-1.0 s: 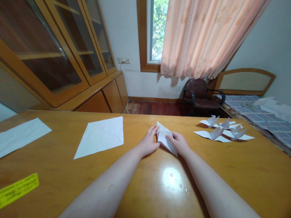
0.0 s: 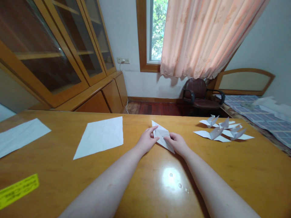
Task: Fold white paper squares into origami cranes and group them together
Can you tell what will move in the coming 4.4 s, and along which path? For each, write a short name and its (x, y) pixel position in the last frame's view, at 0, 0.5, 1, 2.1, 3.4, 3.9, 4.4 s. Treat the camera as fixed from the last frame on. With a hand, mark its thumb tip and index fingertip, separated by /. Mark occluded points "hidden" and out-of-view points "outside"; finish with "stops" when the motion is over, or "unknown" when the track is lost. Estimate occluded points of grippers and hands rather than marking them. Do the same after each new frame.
left hand: (158, 138)/(157, 127) (156, 133)/(154, 124) (160, 144)/(162, 135) (160, 143)/(163, 137) (163, 151)/(166, 137) (164, 153)/(167, 139) (164, 154)/(166, 142)
right hand: (165, 137)/(162, 139) (164, 138)/(163, 137) (166, 140)/(165, 130) (171, 136)/(170, 135) (162, 144)/(161, 133) (162, 143)/(160, 132) (163, 139)/(161, 132)

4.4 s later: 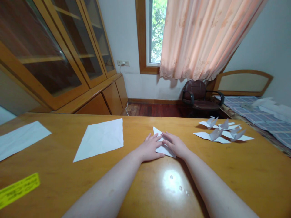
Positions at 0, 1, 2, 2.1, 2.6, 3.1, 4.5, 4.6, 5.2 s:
left hand: (164, 156)/(167, 144) (162, 149)/(163, 151) (160, 140)/(156, 144) (160, 140)/(156, 144) (162, 144)/(163, 143) (162, 141)/(163, 144) (161, 144)/(165, 138) stops
right hand: (164, 141)/(161, 133) (165, 140)/(161, 135) (163, 143)/(160, 137) (163, 143)/(160, 139) (164, 142)/(159, 142) (167, 142)/(162, 143) (174, 136)/(174, 138) (173, 137)/(171, 138) (167, 140)/(161, 140)

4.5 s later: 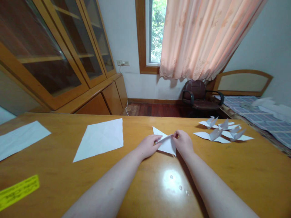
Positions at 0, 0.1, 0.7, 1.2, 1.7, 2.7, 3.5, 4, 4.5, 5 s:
partly folded white origami paper: (165, 142) (165, 141) (163, 140) (162, 140) (162, 136) (162, 135) (163, 137) (164, 138) (164, 138) (164, 142)
left hand: (161, 144)/(165, 138) (160, 143)/(164, 137) (162, 143)/(164, 136) (161, 141)/(163, 135) (162, 143)/(162, 137) (159, 143)/(161, 138) (158, 143)/(162, 135) (159, 143)/(162, 137) (159, 142)/(162, 141) (158, 143)/(160, 144)
right hand: (174, 136)/(174, 138) (173, 137)/(171, 138) (167, 140)/(161, 140) (161, 153)/(156, 140) (165, 142)/(162, 144) (165, 143)/(163, 141) (170, 139)/(168, 132) (170, 137)/(171, 131) (170, 138)/(170, 134) (168, 139)/(169, 139)

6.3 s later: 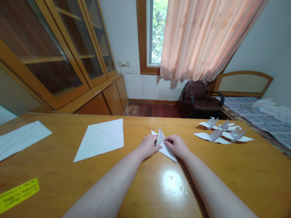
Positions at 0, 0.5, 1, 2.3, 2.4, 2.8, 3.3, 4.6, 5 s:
left hand: (161, 148)/(161, 140) (158, 143)/(158, 139) (157, 143)/(156, 137) (154, 141)/(154, 127) (154, 140)/(155, 130) (151, 140)/(156, 133) (157, 144)/(161, 134) (157, 141)/(157, 134) (159, 144)/(161, 140)
right hand: (165, 141)/(164, 143) (164, 144)/(161, 142) (161, 154)/(159, 140) (164, 146)/(162, 135) (163, 146)/(162, 137) (162, 148)/(160, 138) (161, 152)/(159, 136) (160, 150)/(158, 141) (161, 147)/(161, 141)

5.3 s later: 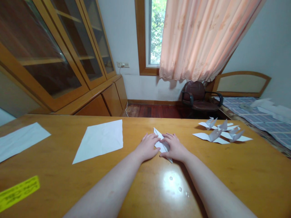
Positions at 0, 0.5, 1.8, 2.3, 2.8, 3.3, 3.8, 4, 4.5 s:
partly folded white origami paper: (161, 144) (161, 139) (160, 138) (161, 138) (160, 139) (160, 140) (160, 142) (160, 142) (162, 139)
left hand: (160, 149)/(162, 141) (160, 147)/(161, 138) (159, 144)/(160, 139) (159, 144)/(160, 139) (158, 143)/(160, 140) (158, 142)/(158, 144) (158, 142)/(157, 144) (157, 142)/(157, 143) (161, 149)/(164, 139)
right hand: (160, 157)/(160, 142) (164, 146)/(161, 139) (162, 146)/(161, 139) (162, 146)/(161, 139) (164, 142)/(161, 140) (163, 143)/(161, 144) (162, 144)/(161, 145) (163, 145)/(161, 144) (165, 142)/(164, 138)

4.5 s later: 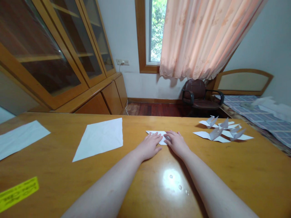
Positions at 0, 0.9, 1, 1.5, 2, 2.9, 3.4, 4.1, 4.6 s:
left hand: (161, 147)/(164, 138) (157, 141)/(155, 132) (157, 142)/(156, 132) (157, 141)/(158, 137) (156, 142)/(158, 142) (158, 141)/(159, 141) (158, 140)/(159, 140) (156, 140)/(159, 139) (154, 140)/(160, 139)
right hand: (165, 141)/(164, 136) (165, 142)/(163, 134) (165, 142)/(163, 134) (165, 143)/(161, 141) (163, 146)/(162, 144) (162, 143)/(164, 145) (164, 141)/(164, 143) (166, 142)/(162, 143) (166, 142)/(160, 141)

